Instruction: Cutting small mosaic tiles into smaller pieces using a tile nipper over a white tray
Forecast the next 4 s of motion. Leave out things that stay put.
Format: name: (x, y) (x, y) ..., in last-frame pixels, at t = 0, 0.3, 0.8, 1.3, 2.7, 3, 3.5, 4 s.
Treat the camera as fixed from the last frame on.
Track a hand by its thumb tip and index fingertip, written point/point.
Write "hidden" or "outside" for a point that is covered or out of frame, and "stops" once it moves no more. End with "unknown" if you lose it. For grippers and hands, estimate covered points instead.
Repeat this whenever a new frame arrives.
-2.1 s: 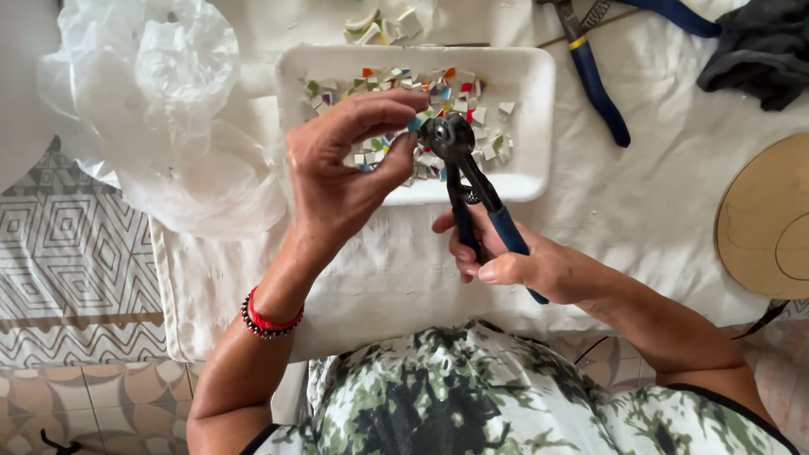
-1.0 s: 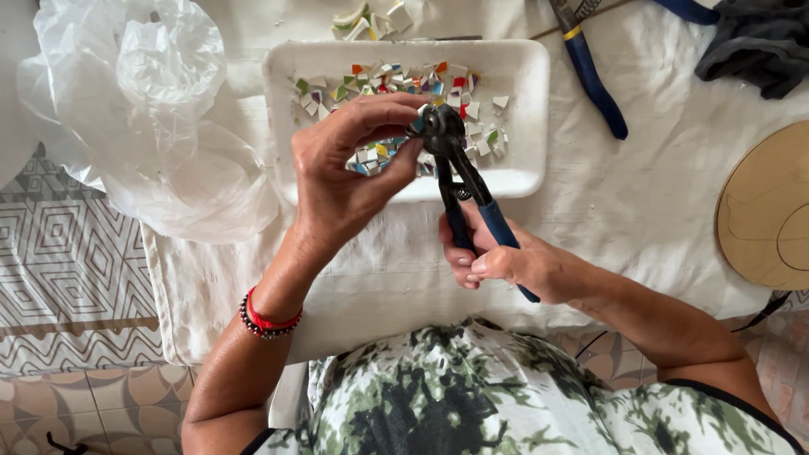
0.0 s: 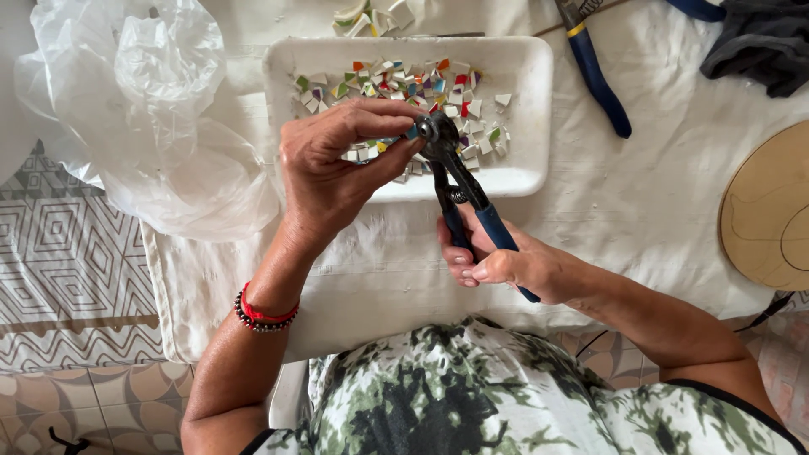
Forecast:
blue-handled wheeled tile nipper: (460, 177) (461, 181) (462, 183) (459, 179) (461, 181) (463, 183) (461, 178) (478, 157)
left hand: (424, 136)/(411, 135) (424, 139)/(413, 135) (428, 143)/(417, 140) (424, 138)/(413, 135) (421, 140)/(413, 137) (424, 142)/(412, 141) (422, 142)/(413, 131) (362, 111)/(369, 119)
right hand: (478, 274)/(447, 248) (478, 276)/(449, 250) (478, 279)/(458, 256) (485, 278)/(444, 253) (491, 284)/(453, 255) (487, 283)/(461, 257) (477, 277)/(464, 253) (488, 263)/(467, 236)

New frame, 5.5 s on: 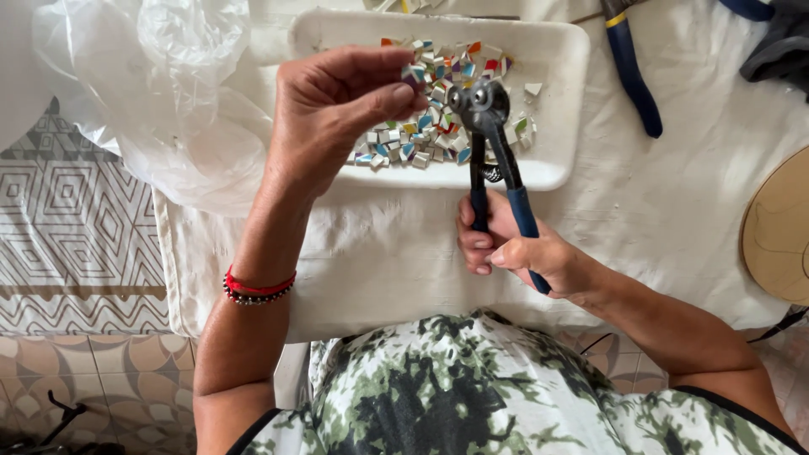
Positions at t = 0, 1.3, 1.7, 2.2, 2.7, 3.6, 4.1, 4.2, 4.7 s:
blue-handled wheeled tile nipper: (496, 152) (481, 169) (485, 172) stops
purple tile piece: (412, 76) (442, 116) (445, 121) (446, 129) (448, 126) stops
left hand: (410, 98)/(410, 58) (449, 116)/(441, 111) (454, 136)/(457, 99) (458, 135)/(452, 128) (457, 137)/(456, 118) (458, 133)/(454, 112) stops
right hand: (497, 260)/(472, 227) (495, 269)/(471, 237) (504, 276)/(464, 249) (491, 280)/(464, 246) (501, 276)/(475, 253) (502, 283)/(459, 252) (501, 283)/(479, 255) (501, 283)/(480, 256) (501, 286)/(469, 257)

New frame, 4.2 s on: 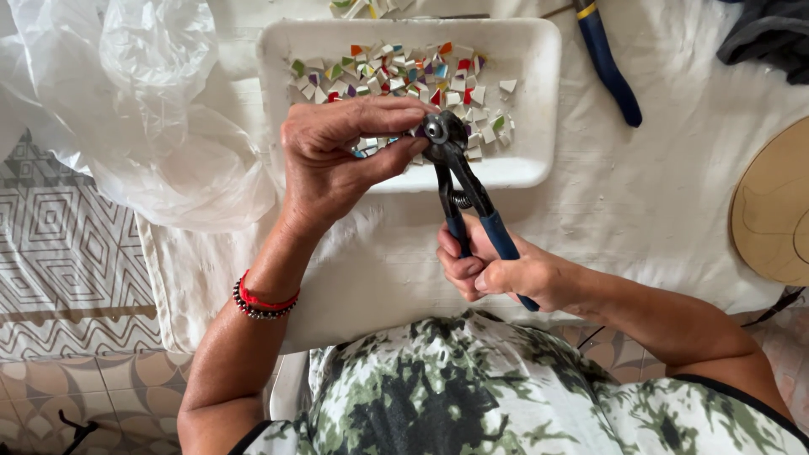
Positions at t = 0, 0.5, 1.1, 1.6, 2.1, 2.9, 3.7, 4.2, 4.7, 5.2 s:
blue-handled wheeled tile nipper: (464, 179) (463, 177) (463, 178) (466, 177) (463, 176) (462, 175) (467, 166) (490, 144) (501, 133) (505, 129)
purple tile piece: (418, 130) (417, 127) (418, 129) (417, 127) (417, 125) (414, 125) (405, 108) (359, 63) hidden hidden
left hand: (427, 139)/(422, 119) (425, 138)/(421, 115) (426, 137)/(422, 116) (425, 138)/(421, 116) (423, 137)/(419, 114) (422, 136)/(413, 111) (407, 119)/(416, 89) (365, 81)/(364, 45) (341, 105)/(372, 50) (347, 108)/(364, 100)
right hand: (483, 284)/(462, 258) (482, 287)/(451, 259) (483, 285)/(462, 258) (479, 286)/(466, 257) (484, 288)/(452, 257) (470, 279)/(473, 259) (491, 280)/(469, 255) (497, 260)/(479, 234) (498, 253)/(481, 223) (498, 250)/(483, 222)

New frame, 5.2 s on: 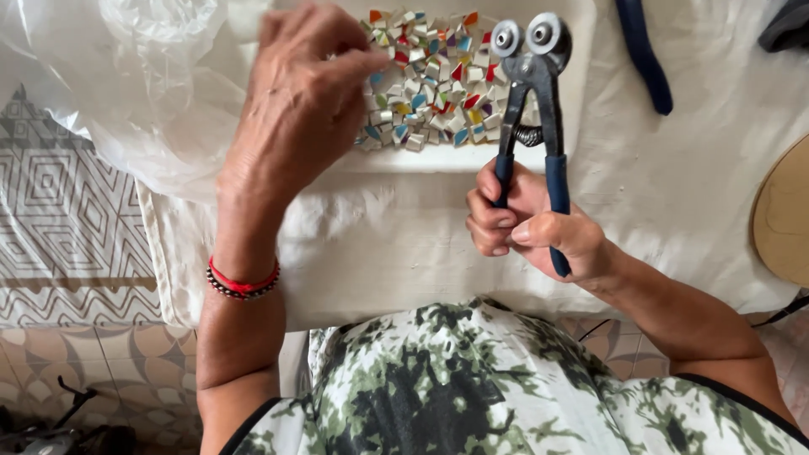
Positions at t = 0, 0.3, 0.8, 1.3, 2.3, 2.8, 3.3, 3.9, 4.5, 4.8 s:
blue-handled wheeled tile nipper: (535, 107) (531, 110) (532, 109) (524, 116) (518, 122) (515, 125) (511, 128) stops
left hand: (364, 78)/(382, 70) (379, 83)/(385, 77) (345, 57)/(368, 77) (354, 147)/(350, 128) (385, 123)/(371, 111) (340, 134)/(345, 131) (288, 82)/(303, 83) (329, 106)/(311, 118) (331, 106)/(320, 113) (315, 112)/(300, 114)
right hand: (519, 237)/(503, 206) (514, 235)/(501, 204) (513, 234)/(500, 203) (505, 238)/(492, 205) (501, 243)/(489, 210) (499, 247)/(488, 213) stops

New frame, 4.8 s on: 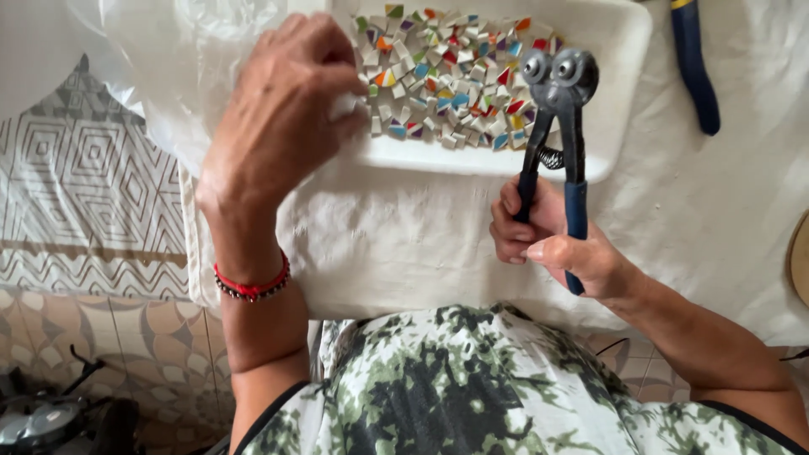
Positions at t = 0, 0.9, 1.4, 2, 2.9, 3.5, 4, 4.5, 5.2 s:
blue-handled wheeled tile nipper: (557, 135) (555, 135) (549, 143) (529, 156) (515, 158) (518, 158) (522, 161) stops
green and yellow tile piece: hidden hidden (456, 86) (489, 90) (481, 99) (486, 100) (488, 102) stops
left hand: (365, 102)/(350, 103) (355, 98)/(362, 115) (437, 88)/(435, 99) (482, 100)/(483, 81) (486, 105)/(480, 97) (495, 123)/(497, 49) (490, 121)/(487, 92) (494, 119)/(491, 94) (493, 121)/(491, 98)
right hand: (534, 250)/(525, 216) (532, 250)/(522, 216) (531, 255)/(519, 222) (521, 265)/(495, 232) (524, 273)/(493, 236) (528, 270)/(505, 238) (533, 273)/(502, 240) stops

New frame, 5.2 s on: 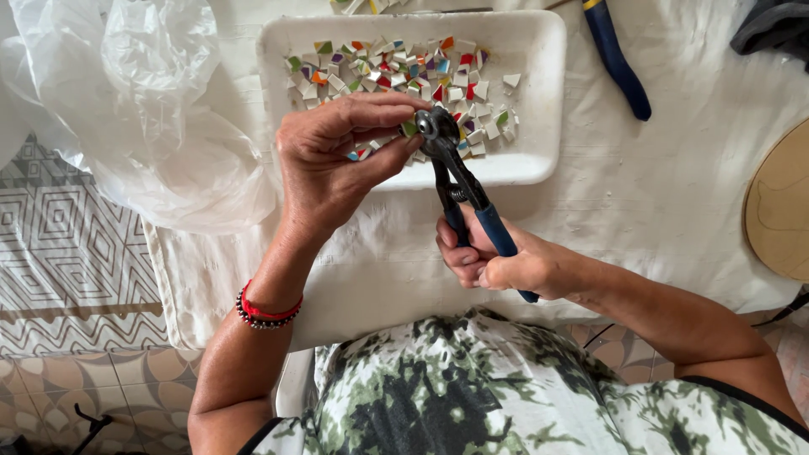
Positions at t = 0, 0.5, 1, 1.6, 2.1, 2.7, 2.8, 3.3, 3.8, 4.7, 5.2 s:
blue-handled wheeled tile nipper: (459, 174) (461, 180) (460, 176) (458, 175) (456, 174) (462, 161) (466, 156) (513, 145) (504, 145) (509, 137) (513, 135)
left hand: (419, 139)/(410, 119) (422, 142)/(413, 122) (419, 137)/(411, 116) (419, 138)/(413, 119) (419, 138)/(413, 116) (424, 129)/(410, 100) (413, 124)/(399, 96) (255, 77)/(277, 56) (276, 106)/(274, 64) (312, 110)/(318, 127) (278, 105)/(304, 129)
right hand: (490, 279)/(457, 250) (480, 283)/(466, 253) (481, 283)/(449, 254) (481, 281)/(461, 252) (461, 274)/(466, 254) (482, 268)/(469, 244) (486, 265)/(471, 241) (491, 260)/(484, 228) (485, 258)/(477, 227) (486, 252)/(479, 217) (490, 251)/(482, 216)

